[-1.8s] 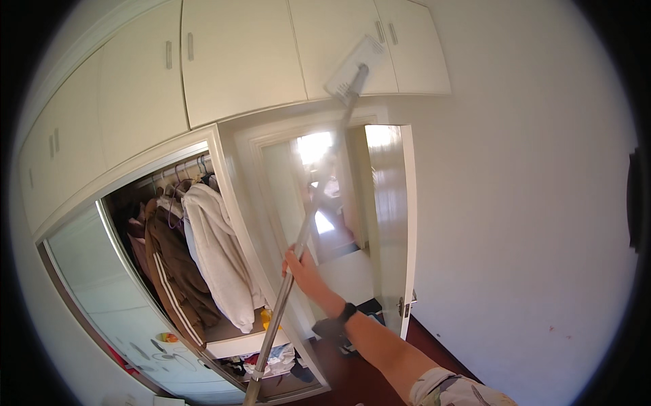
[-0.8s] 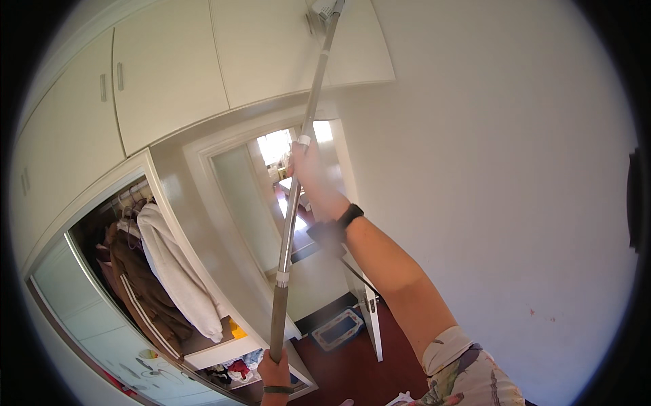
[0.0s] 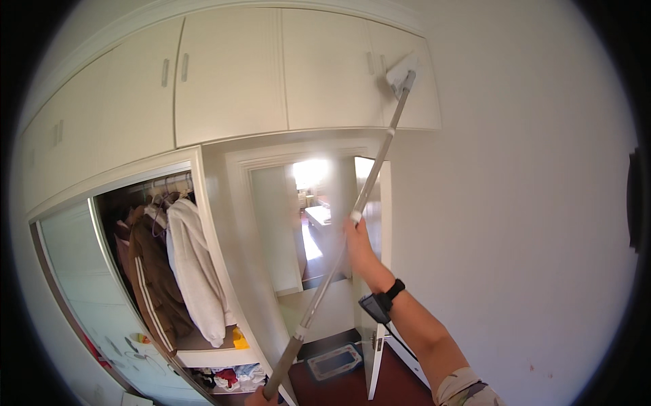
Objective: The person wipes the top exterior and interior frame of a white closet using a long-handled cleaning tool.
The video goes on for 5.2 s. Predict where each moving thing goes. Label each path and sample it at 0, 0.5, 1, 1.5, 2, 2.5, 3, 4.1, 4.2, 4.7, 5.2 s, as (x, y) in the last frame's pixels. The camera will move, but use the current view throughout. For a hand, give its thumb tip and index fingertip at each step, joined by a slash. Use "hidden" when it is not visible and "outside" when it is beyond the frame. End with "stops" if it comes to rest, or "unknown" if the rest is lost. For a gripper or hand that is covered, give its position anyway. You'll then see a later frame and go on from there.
long-handled flat mop: (358, 211) (248, 125) (187, 98) (137, 98) (91, 124) (66, 156) (87, 156) (303, 116) (309, 116) (355, 109) (256, 128)
left hand: (277, 392)/(268, 393) (150, 323)/(141, 322) (99, 288)/(88, 293) (67, 286)/(59, 290) (51, 317)/(47, 322) unknown
right hand: (345, 219)/(344, 220) (267, 101)/(256, 112) (224, 65)/(220, 75) (182, 57)/(177, 67) (120, 80)/(114, 93) (73, 125)/(71, 139) (94, 125)/(92, 138) (307, 87)/(297, 96) (314, 86)/(304, 94) (357, 85)/(349, 93) (274, 96)/(272, 105)

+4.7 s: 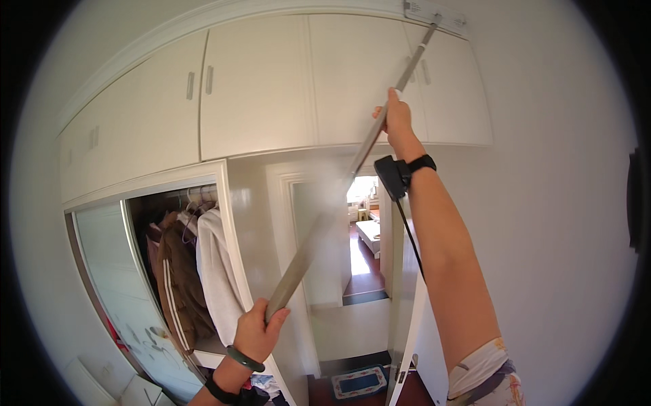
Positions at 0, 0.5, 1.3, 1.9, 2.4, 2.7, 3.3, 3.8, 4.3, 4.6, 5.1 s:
long-handled flat mop: (381, 120) (256, 146) (74, 213) (99, 258) (123, 299) (111, 240) (87, 217) (94, 219) (84, 216) (67, 218) (56, 233)
left hand: (284, 313)/(271, 316) (188, 314)/(182, 312) (76, 340)/(78, 346) (113, 356)/(115, 360) (122, 356)/(126, 360) (123, 354)/(127, 358) (88, 316)/(91, 321) (96, 318)/(100, 322) (86, 310)/(89, 313) (71, 306)/(73, 309) (62, 316)/(64, 322)
right hand: (389, 92)/(381, 102) (288, 108)/(288, 118) (79, 185)/(84, 191) (105, 200)/(108, 207) unknown

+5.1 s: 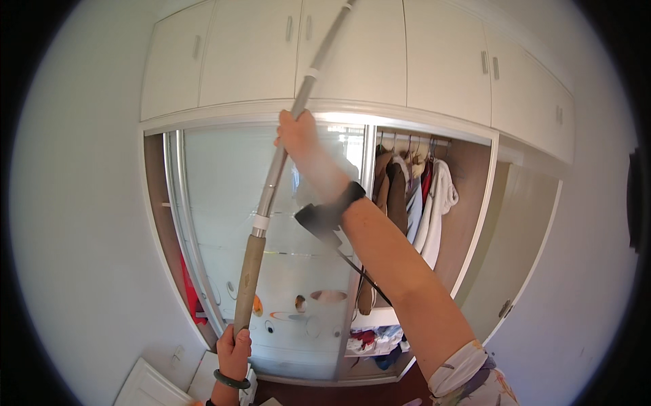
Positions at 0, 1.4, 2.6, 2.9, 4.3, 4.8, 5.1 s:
long-handled flat mop: (284, 147) (387, 159) (152, 156) (155, 158) (176, 165) (136, 166) (108, 173)
left hand: (243, 330)/(246, 339) (346, 334)/(334, 339) (146, 313)/(148, 316) (148, 309)/(150, 311) (196, 338)/(198, 339) (139, 318)/(141, 324) (112, 300)/(115, 307)
right hand: (284, 113)/(289, 120) (380, 134)/(380, 138) (156, 132)/(161, 134) (160, 133)/(164, 136) (196, 133)/(199, 135) (139, 141)/(144, 144) (113, 150)/(118, 152)

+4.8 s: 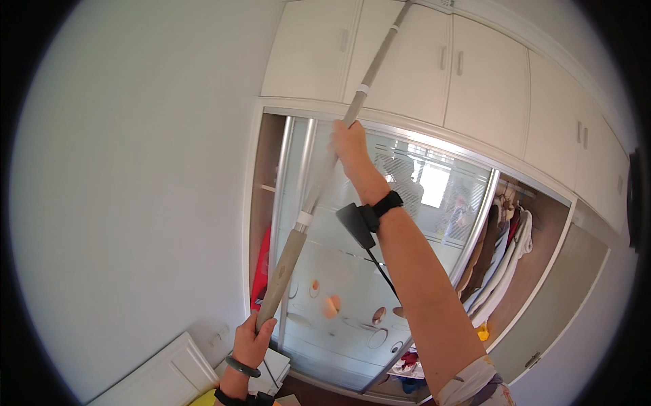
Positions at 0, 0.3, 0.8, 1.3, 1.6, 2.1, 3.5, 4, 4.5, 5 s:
long-handled flat mop: (335, 150) (264, 140) (271, 143) (302, 147) (260, 142) (218, 136) (181, 157) (201, 140) (186, 139) (161, 145)
left hand: (274, 323)/(269, 327) (223, 293)/(220, 299) (219, 294)/(216, 297) (238, 295)/(233, 299) (214, 288)/(210, 294) (177, 273)/(177, 281) (188, 334)/(182, 337) (217, 315)/(209, 317) (198, 316)/(194, 323) (173, 319)/(172, 326)
right hand: (333, 121)/(336, 127) (268, 114)/(273, 119) (274, 122)/(277, 124) (306, 123)/(309, 126) (266, 119)/(268, 125) (225, 115)/(232, 119) (179, 131)/(181, 140) (196, 114)/(196, 126) (183, 112)/(183, 121) (156, 112)/(158, 121)

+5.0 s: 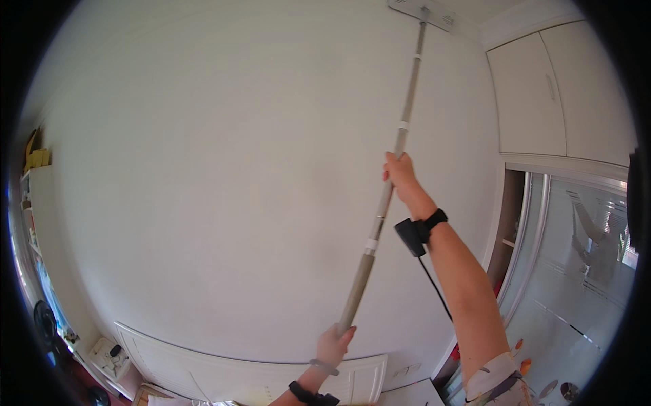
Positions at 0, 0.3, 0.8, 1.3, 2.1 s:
long-handled flat mop: (392, 181) (344, 179) (307, 189) (308, 190) (350, 193)
left hand: (354, 330)/(349, 336) (317, 335)/(315, 341) (295, 345)/(302, 361) (300, 343)/(306, 356) (309, 352)/(313, 365)
right hand: (386, 153)/(389, 162) (331, 160)/(335, 164) (301, 173)/(306, 178) (301, 176)/(305, 178) (342, 169)/(345, 172)

